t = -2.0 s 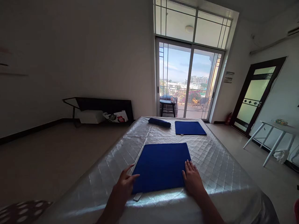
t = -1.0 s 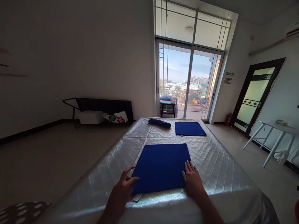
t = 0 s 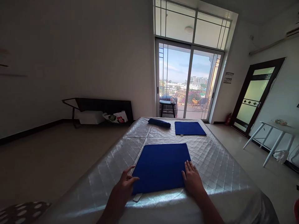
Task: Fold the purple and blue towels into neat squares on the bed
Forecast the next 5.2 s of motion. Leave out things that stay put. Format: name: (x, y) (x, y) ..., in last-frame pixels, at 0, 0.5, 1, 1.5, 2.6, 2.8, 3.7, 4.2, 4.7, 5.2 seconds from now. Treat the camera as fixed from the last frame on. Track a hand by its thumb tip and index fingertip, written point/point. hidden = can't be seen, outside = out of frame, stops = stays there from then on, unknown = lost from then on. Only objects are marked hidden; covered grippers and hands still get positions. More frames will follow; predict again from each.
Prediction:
folded blue towel: (162, 167) (162, 167) (162, 167) (162, 167) (162, 167) (162, 167) (163, 167) (164, 165) (165, 160) (169, 157)
left hand: (130, 179)/(137, 180) (130, 181)/(138, 179) (130, 179)/(139, 179) (128, 181)/(138, 181) (130, 180)/(138, 180) (130, 182)/(138, 181) (132, 193)/(135, 190) (135, 195)/(135, 191) (127, 184)/(133, 180) (126, 153)/(133, 145)

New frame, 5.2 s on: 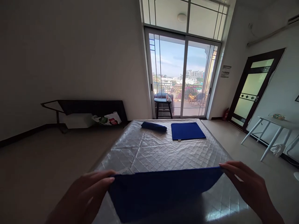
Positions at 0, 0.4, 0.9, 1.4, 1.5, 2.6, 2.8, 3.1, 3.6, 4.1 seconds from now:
folded blue towel: (164, 190) (188, 160) (187, 116) (187, 131) (187, 131) (174, 186) (174, 181) (172, 160) (173, 141) (176, 126)
left hand: (106, 187)/(115, 174) (162, 128)/(162, 130) (172, 119)/(173, 120) (173, 140)/(174, 141) (173, 141)/(175, 140) unknown
right hand: (224, 172)/(218, 165) (209, 127)/(209, 129) (206, 117)/(204, 116) (205, 138)/(202, 137) (205, 138)/(201, 137) (211, 200)/(205, 205) (209, 189)/(204, 194) (204, 150)/(201, 151) (198, 127)/(196, 127) (196, 124)/(194, 123)

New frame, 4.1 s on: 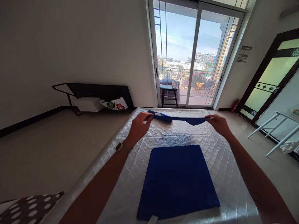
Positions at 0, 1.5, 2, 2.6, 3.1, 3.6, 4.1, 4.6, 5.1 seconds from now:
folded blue towel: (183, 119) (176, 140) (177, 139) (176, 131) (179, 132) (177, 158) (178, 176) (177, 182) (177, 183)
left hand: (152, 117)/(153, 117) (153, 177)/(155, 176) (156, 156)/(158, 154) (153, 131)/(158, 132) (134, 119)/(134, 115) (142, 125)/(142, 125) (139, 201)/(144, 203) unknown
right hand: (206, 119)/(204, 118) (207, 172)/(204, 174) (201, 150)/(198, 151) (201, 126)/(199, 126) (231, 118)/(226, 114) (220, 128)/(215, 127) (219, 190)/(215, 191) (219, 200)/(214, 202) (218, 205)/(213, 205)

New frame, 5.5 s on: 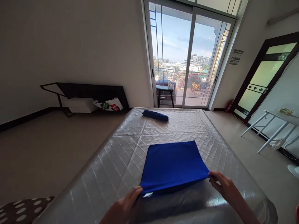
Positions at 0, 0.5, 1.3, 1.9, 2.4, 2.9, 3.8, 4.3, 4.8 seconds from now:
folded blue towel: (173, 166) (173, 172) (179, 120) (174, 157) (178, 174) (186, 125) (186, 122) stops
long blue towel: (155, 116) (155, 116) (155, 116) (155, 116) (155, 116) (155, 116) (155, 116) (154, 114) (142, 127)
left hand: (139, 199)/(145, 192) (125, 197)/(132, 185) (138, 117)/(138, 114) (142, 182)/(150, 180) unknown
right hand: (212, 177)/(207, 174) (225, 175)/(217, 168) (213, 123)/(210, 120) (206, 171)/(200, 172) (231, 164)/(224, 157) (212, 108)/(210, 109) (204, 129)/(201, 129) (165, 119)/(167, 114) (148, 139)/(147, 133)

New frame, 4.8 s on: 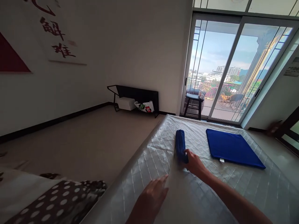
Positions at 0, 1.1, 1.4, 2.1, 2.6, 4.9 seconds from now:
long blue towel: (181, 146) (210, 203) (202, 192) outside hidden hidden
left hand: (164, 187)/(169, 176) outside/(204, 197) (201, 216)/(200, 194) outside unknown
right hand: (183, 161)/(182, 152) (217, 213)/(210, 204) (212, 216)/(205, 201) outside unknown

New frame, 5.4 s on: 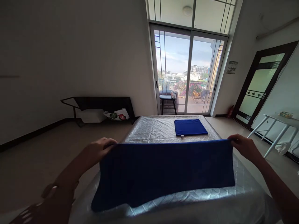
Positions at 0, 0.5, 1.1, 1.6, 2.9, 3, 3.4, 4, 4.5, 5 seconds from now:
long blue towel: (166, 170) (166, 143) (165, 166) (167, 172) stops
left hand: (118, 145)/(117, 145) (114, 157)/(111, 158) (110, 202)/(117, 196) (112, 202)/(116, 197) (136, 158)/(134, 151) stops
right hand: (230, 141)/(227, 139) (222, 143)/(218, 142) (223, 172)/(218, 169) (219, 174)/(214, 171) (204, 147)/(204, 142) (189, 149)/(188, 142) (176, 154)/(177, 147) (179, 155)/(180, 150) (169, 170)/(174, 159) (204, 163)/(205, 158)

